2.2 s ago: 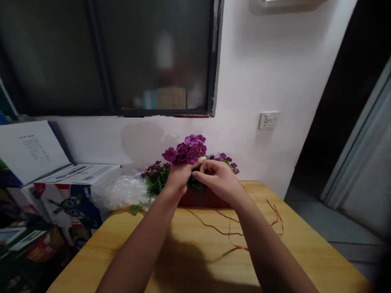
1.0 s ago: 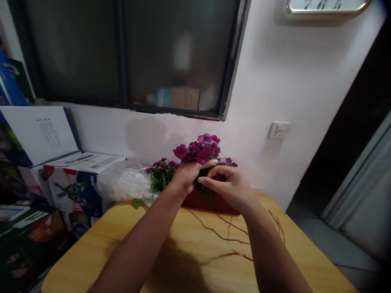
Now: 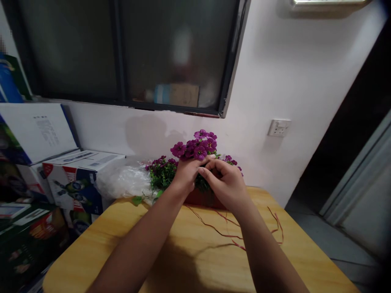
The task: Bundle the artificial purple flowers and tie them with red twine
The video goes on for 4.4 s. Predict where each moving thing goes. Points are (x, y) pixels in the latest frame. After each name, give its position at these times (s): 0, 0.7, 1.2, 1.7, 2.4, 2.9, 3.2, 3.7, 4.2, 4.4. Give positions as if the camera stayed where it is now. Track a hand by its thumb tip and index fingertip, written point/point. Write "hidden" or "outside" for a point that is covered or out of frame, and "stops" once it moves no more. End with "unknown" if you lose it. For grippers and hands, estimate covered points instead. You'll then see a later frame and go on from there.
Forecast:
bunch of artificial purple flowers: (197, 155) (198, 159) (191, 152) (184, 151) (194, 153) (199, 153) (200, 151) stops
red twine: (200, 169) (212, 168) (201, 151) (207, 155) (212, 186) (202, 174) (193, 178) (217, 166) (216, 169) (210, 165)
left hand: (216, 155)/(211, 155) (211, 149)/(211, 153) (193, 137)/(195, 143) (185, 135)/(186, 138) unknown
right hand: (200, 169)/(206, 175) (219, 161)/(222, 158) (201, 163)/(203, 164) (203, 159)/(201, 163) (204, 170)/(210, 171) (209, 164)/(210, 165) (206, 167)/(207, 164) (210, 165)/(212, 163) (212, 167)/(212, 168) (211, 167)/(212, 169)

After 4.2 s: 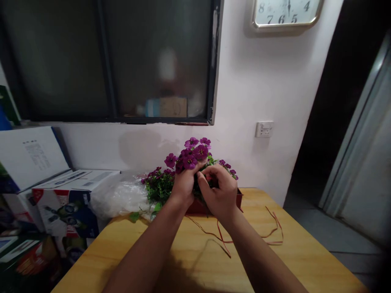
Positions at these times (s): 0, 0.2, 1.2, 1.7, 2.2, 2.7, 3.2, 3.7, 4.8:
bunch of artificial purple flowers: (195, 161) (194, 161) (179, 165) (164, 159) (168, 160) (161, 159) (152, 158) (143, 156) (149, 156)
red twine: (206, 177) (201, 174) (196, 195) (183, 193) (178, 184) (175, 185) (168, 188) (173, 188) (186, 173)
left hand: (207, 160)/(204, 161) (204, 160)/(201, 159) (175, 148)/(179, 155) (157, 147)/(163, 148) (161, 148)/(168, 148) (153, 146)/(160, 146) (144, 145)/(151, 145) (135, 143)/(143, 143) (141, 143)/(148, 143)
right hand: (203, 175)/(203, 177) (202, 175)/(203, 177) (200, 170)/(195, 173) (179, 188)/(175, 184) (172, 201)/(170, 202) (171, 196)/(167, 203) (168, 199)/(166, 206) (177, 188)/(172, 194) (192, 179)/(187, 184)

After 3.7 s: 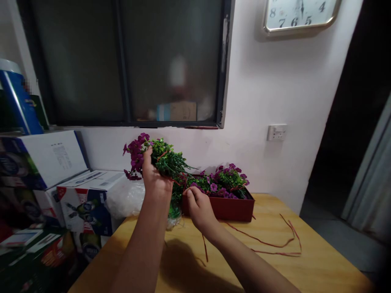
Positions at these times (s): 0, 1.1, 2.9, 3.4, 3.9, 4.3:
bunch of artificial purple flowers: (158, 158) (163, 159) hidden (211, 169) (184, 162) (177, 160)
red twine: (185, 190) (197, 176) (207, 182) (221, 175) (188, 160) (182, 154)
right hand: (189, 191)/(184, 196) (203, 181)/(198, 187) (206, 187)/(206, 201) (239, 170)/(237, 178) (193, 191)/(189, 196) (202, 179)/(200, 188)

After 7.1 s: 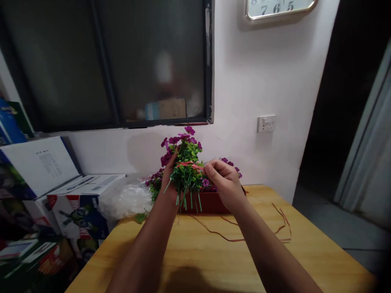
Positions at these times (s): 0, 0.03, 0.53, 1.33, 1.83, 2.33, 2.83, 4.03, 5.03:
bunch of artificial purple flowers: (185, 165) (185, 165) (183, 162) (192, 158) (190, 161) (190, 164) (186, 164) stops
red twine: (193, 166) (193, 166) (204, 171) (203, 176) (196, 180) (189, 184) (182, 188) (187, 183) (185, 186)
left hand: (181, 150)/(189, 156) (181, 150)/(190, 155) (168, 152)/(184, 152) (198, 163)/(184, 150) (192, 165)/(181, 151) (191, 167)/(183, 152) (192, 168)/(190, 157) (193, 162)/(188, 155) (196, 161)/(194, 154)
right hand: (205, 166)/(204, 177) (205, 166)/(204, 177) (203, 168)/(200, 173) (185, 191)/(191, 194) (180, 195)/(184, 198) (180, 196)/(182, 204) (188, 184)/(189, 191) (194, 177)/(194, 181) (194, 176)/(190, 183)

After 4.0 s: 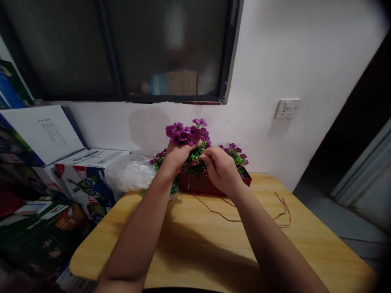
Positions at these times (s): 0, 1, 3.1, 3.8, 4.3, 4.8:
bunch of artificial purple flowers: (192, 145) (193, 143) (205, 131) (210, 128) (208, 131) (209, 132)
red twine: (196, 163) (195, 165) (215, 154) (216, 152) stops
left hand: (203, 141)/(197, 134) (208, 140)/(205, 133) (208, 142)/(204, 130) (221, 146)/(221, 146) (214, 163)/(216, 139) (217, 141)/(219, 141)
right hand: (204, 157)/(203, 162) (206, 156)/(200, 163) (230, 145)/(222, 147) (230, 144)/(225, 146) (228, 143)/(224, 145) (229, 146)/(226, 146)

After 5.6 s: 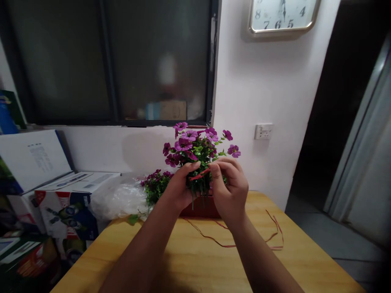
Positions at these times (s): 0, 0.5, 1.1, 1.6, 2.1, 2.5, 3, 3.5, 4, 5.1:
red twine: (200, 174) (199, 178) (198, 178) (198, 176) (202, 179) (207, 173) (206, 168) (200, 173) (198, 171) (197, 171)
left hand: (201, 163)/(201, 168) (194, 164)/(201, 168) (196, 165)/(201, 170) (198, 162)/(202, 168) (200, 169)/(207, 172) (203, 179)/(211, 176) (199, 170)/(204, 171) (200, 167)/(203, 170) (197, 161)/(202, 164) (198, 161)/(202, 168)
right hand: (214, 166)/(211, 168) (212, 172)/(210, 171) (211, 172)/(209, 170) (211, 171)/(209, 169) (213, 172)/(213, 170) (215, 172)/(214, 171) (212, 176)/(217, 160) (212, 177)/(203, 168) (211, 177)/(203, 160) (211, 178)/(202, 167)

